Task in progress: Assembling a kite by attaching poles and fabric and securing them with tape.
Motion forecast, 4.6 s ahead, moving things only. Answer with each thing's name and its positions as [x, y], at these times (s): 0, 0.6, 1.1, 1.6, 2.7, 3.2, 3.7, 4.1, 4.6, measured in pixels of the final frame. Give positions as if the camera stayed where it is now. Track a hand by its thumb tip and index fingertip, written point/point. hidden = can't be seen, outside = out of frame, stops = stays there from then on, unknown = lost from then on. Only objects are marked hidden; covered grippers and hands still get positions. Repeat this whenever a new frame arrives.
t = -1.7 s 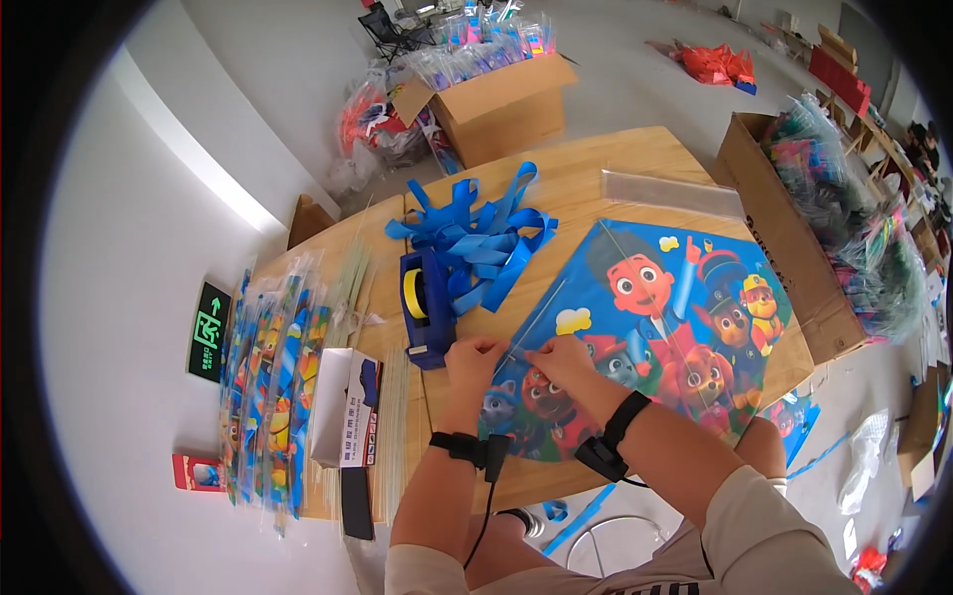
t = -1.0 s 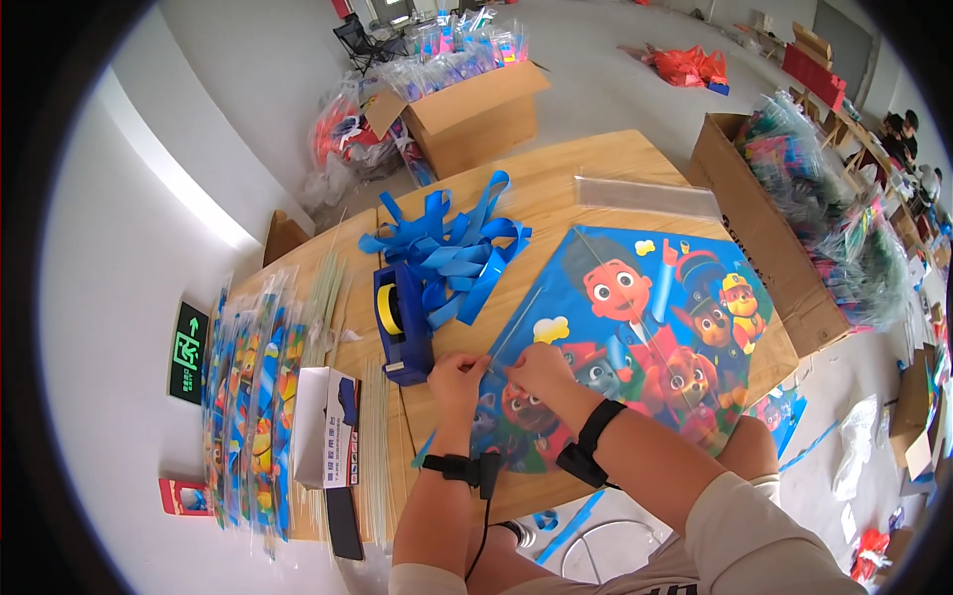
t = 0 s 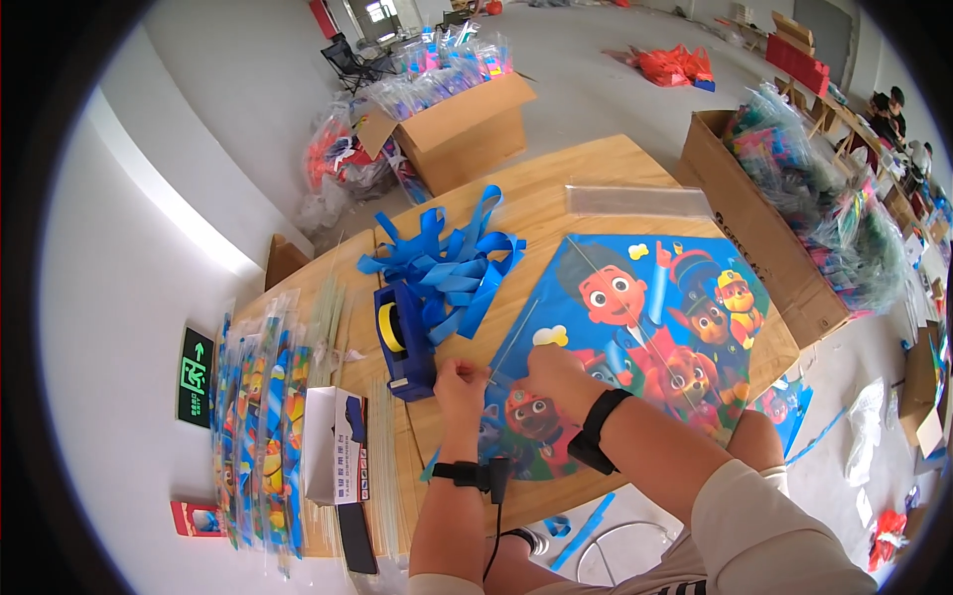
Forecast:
thin white kite pole: [493, 367] [489, 374] [486, 379] [485, 387] [492, 376] stops
left hand: [483, 369]/[470, 369] [501, 401]/[493, 377] [490, 396]/[470, 386] [480, 404]/[469, 401] [495, 379]/[487, 373] [493, 375]/[487, 371] [492, 374]/[484, 371] [492, 372]/[486, 372] [479, 368]/[477, 375]
right hand: [518, 388]/[537, 373] [534, 409]/[514, 383] [553, 408]/[536, 391] [555, 409]/[543, 394] stops

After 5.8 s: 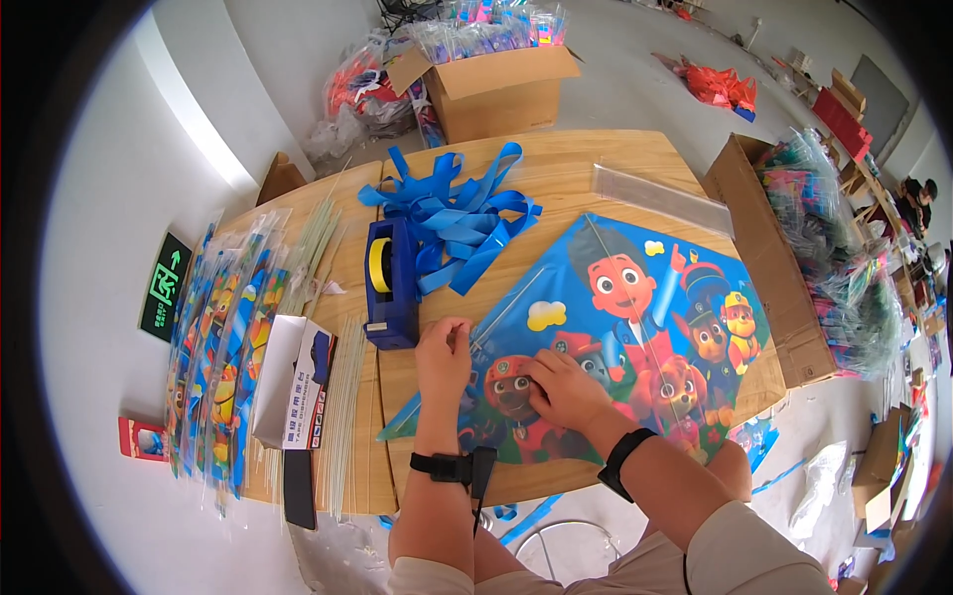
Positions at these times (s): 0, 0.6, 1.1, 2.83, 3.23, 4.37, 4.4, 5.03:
left hand: [464, 326]/[465, 324] [466, 329]/[465, 328] [473, 332]/[467, 334] [444, 420]/[452, 399] [421, 436]/[414, 412] [396, 386]/[385, 383] [402, 390]/[396, 387] [628, 433]/[633, 434]
right hand: [535, 390]/[529, 375] [535, 390]/[527, 373] [534, 389]/[528, 374] [525, 393]/[525, 377] [534, 420]/[525, 397] [742, 552]/[734, 553] [741, 549]/[733, 549] [729, 528]/[722, 535]

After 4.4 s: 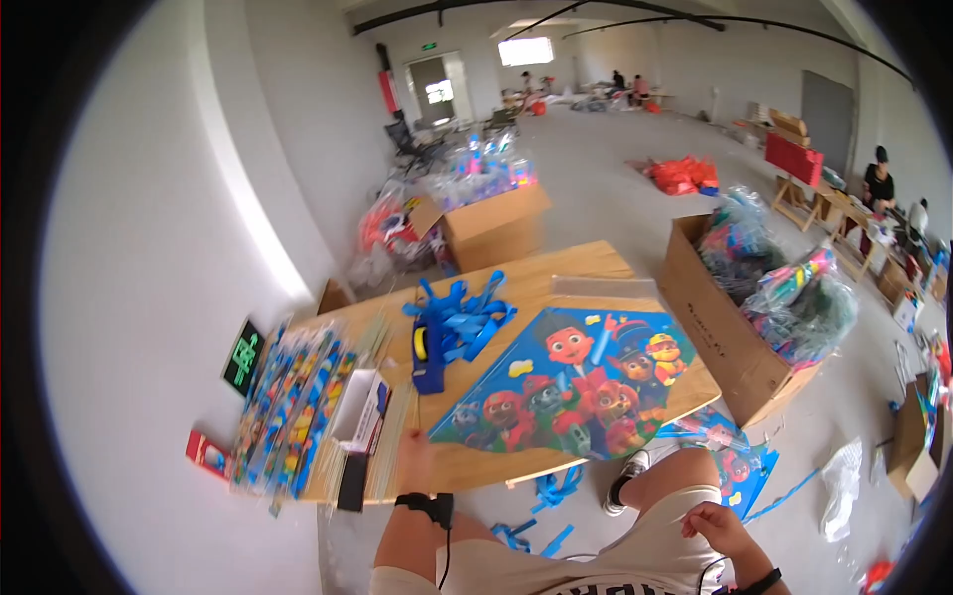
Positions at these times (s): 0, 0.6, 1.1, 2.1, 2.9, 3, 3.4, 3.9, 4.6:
blue cartoon-print kite: [573, 384] [576, 384] [578, 375] [587, 394] [587, 390] [587, 391] [575, 394] [546, 413] [535, 432]
left hand: [427, 433]/[424, 433] [582, 447]/[591, 453] [555, 432]/[565, 440] [589, 452]/[587, 450] [475, 425]/[473, 426] [464, 425]/[460, 427] [446, 432]/[445, 431] [416, 455]/[414, 454] [485, 514]/[483, 523]
right hand: [691, 519]/[684, 521] [686, 513]/[681, 519] [698, 506]/[696, 520] [645, 451]/[635, 456] [639, 456]/[635, 458] [638, 458]/[635, 459] [636, 462]/[632, 464] [599, 483]/[595, 486] [584, 503]/[577, 507]

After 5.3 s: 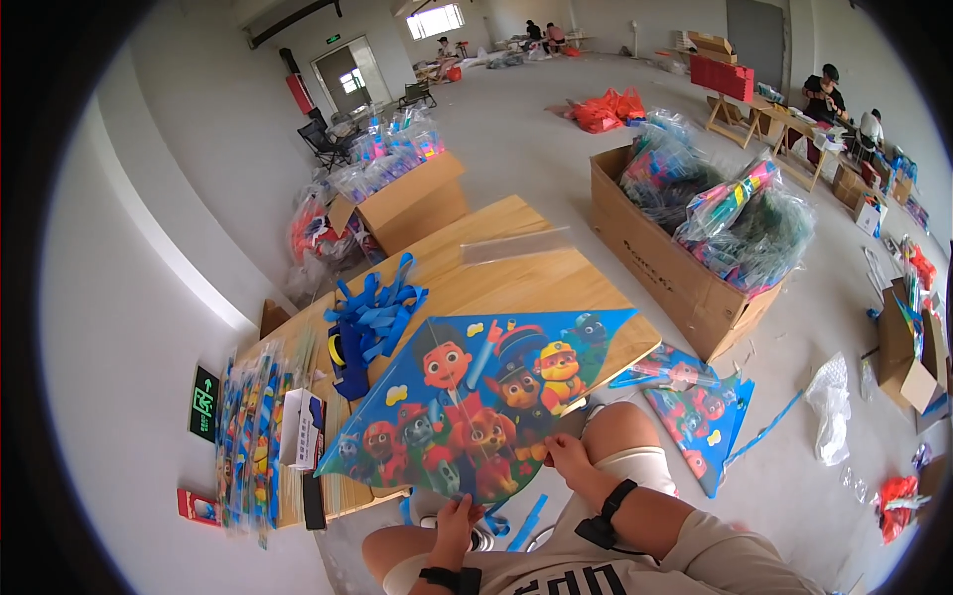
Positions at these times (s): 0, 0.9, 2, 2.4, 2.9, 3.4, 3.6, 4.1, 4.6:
blue cartoon-print kite: [460, 405] [475, 400] [484, 383] [482, 382] [478, 383] [468, 374] stops
thin white kite pole: hidden hidden [348, 480] [340, 475] [270, 546] [464, 474] [575, 366] [634, 343] [623, 335]
left hand: [466, 496]/[470, 498] [444, 482]/[453, 484] [341, 503]/[350, 503] [340, 511]/[349, 512] outside [403, 509]/[408, 510] [386, 476]/[379, 467] [302, 433]/[304, 428] [303, 417]/[306, 413]
right hand: [544, 437]/[541, 445] [560, 435]/[559, 436] [560, 443]/[560, 447] [553, 446]/[553, 451] [531, 468]/[536, 479] [455, 486]/[438, 477] [512, 436]/[499, 444] [596, 436]/[580, 445] [590, 424]/[578, 433]

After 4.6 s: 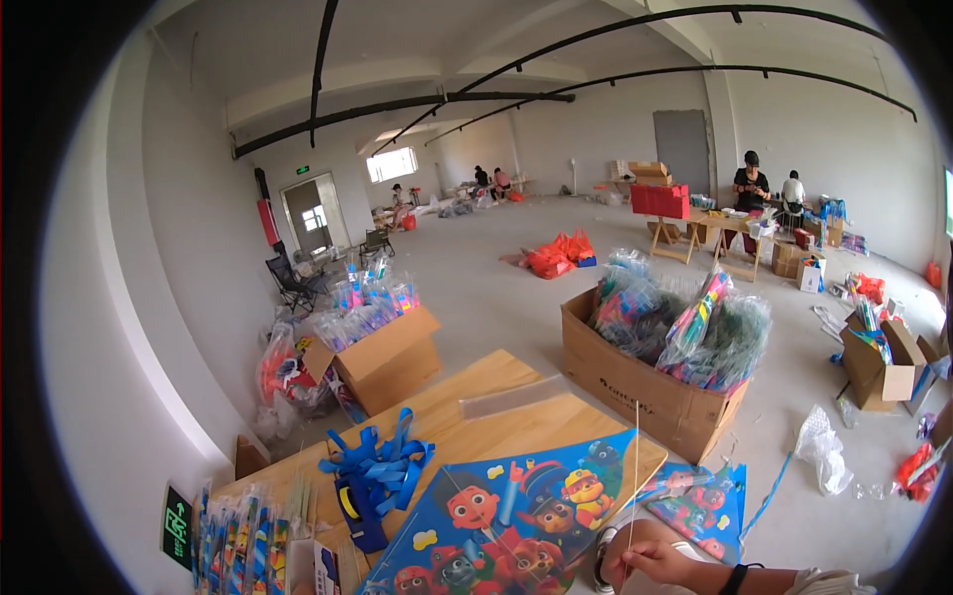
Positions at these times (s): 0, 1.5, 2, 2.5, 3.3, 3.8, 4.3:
thin white kite pole: [636, 485] hidden hidden [568, 579] outside outside outside
left hand: [311, 583]/[311, 578] [295, 574]/[294, 566] outside outside outside outside outside
right hand: [625, 557]/[614, 567] [867, 574]/[851, 591] unknown

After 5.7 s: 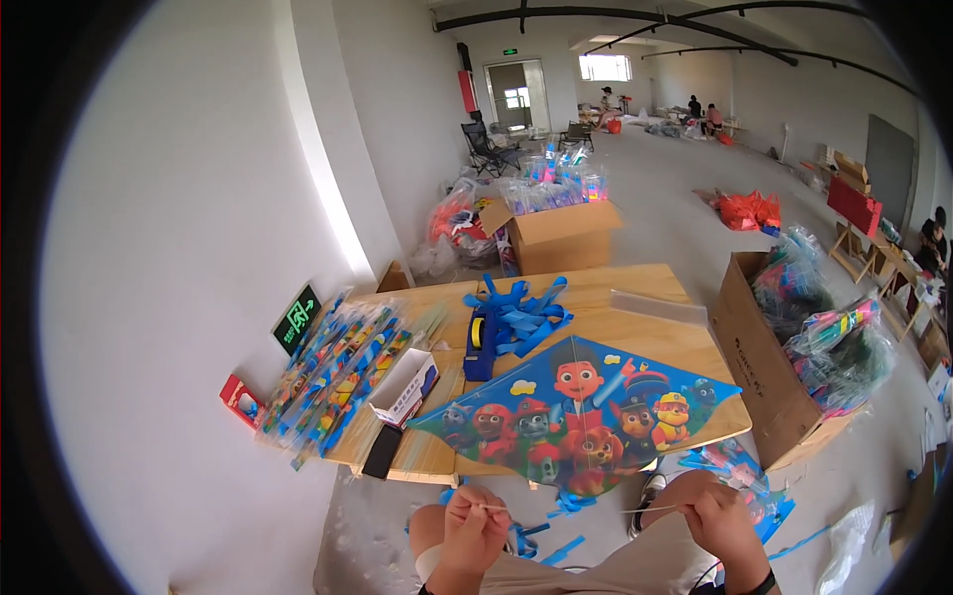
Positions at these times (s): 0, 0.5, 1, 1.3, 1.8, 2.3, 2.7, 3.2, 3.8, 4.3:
thin white kite pole: [625, 510] [609, 496] [613, 491] [626, 462] [649, 396] [658, 387] [664, 384] [671, 382] stops
left hand: [481, 510]/[482, 508] [502, 486]/[496, 486] [537, 485]/[531, 487] [600, 466]/[587, 468] [645, 396]/[635, 398] [647, 387]/[638, 391] [650, 384]/[644, 384] [658, 391]/[659, 379] [657, 390]/[659, 374] [651, 385]/[651, 374]
right hand: [683, 511]/[686, 504] [673, 510]/[672, 505] [659, 505]/[658, 503] [653, 472]/[652, 457] [664, 446]/[666, 432] [663, 410]/[677, 388] [670, 408]/[685, 388] [678, 406]/[692, 384] stops

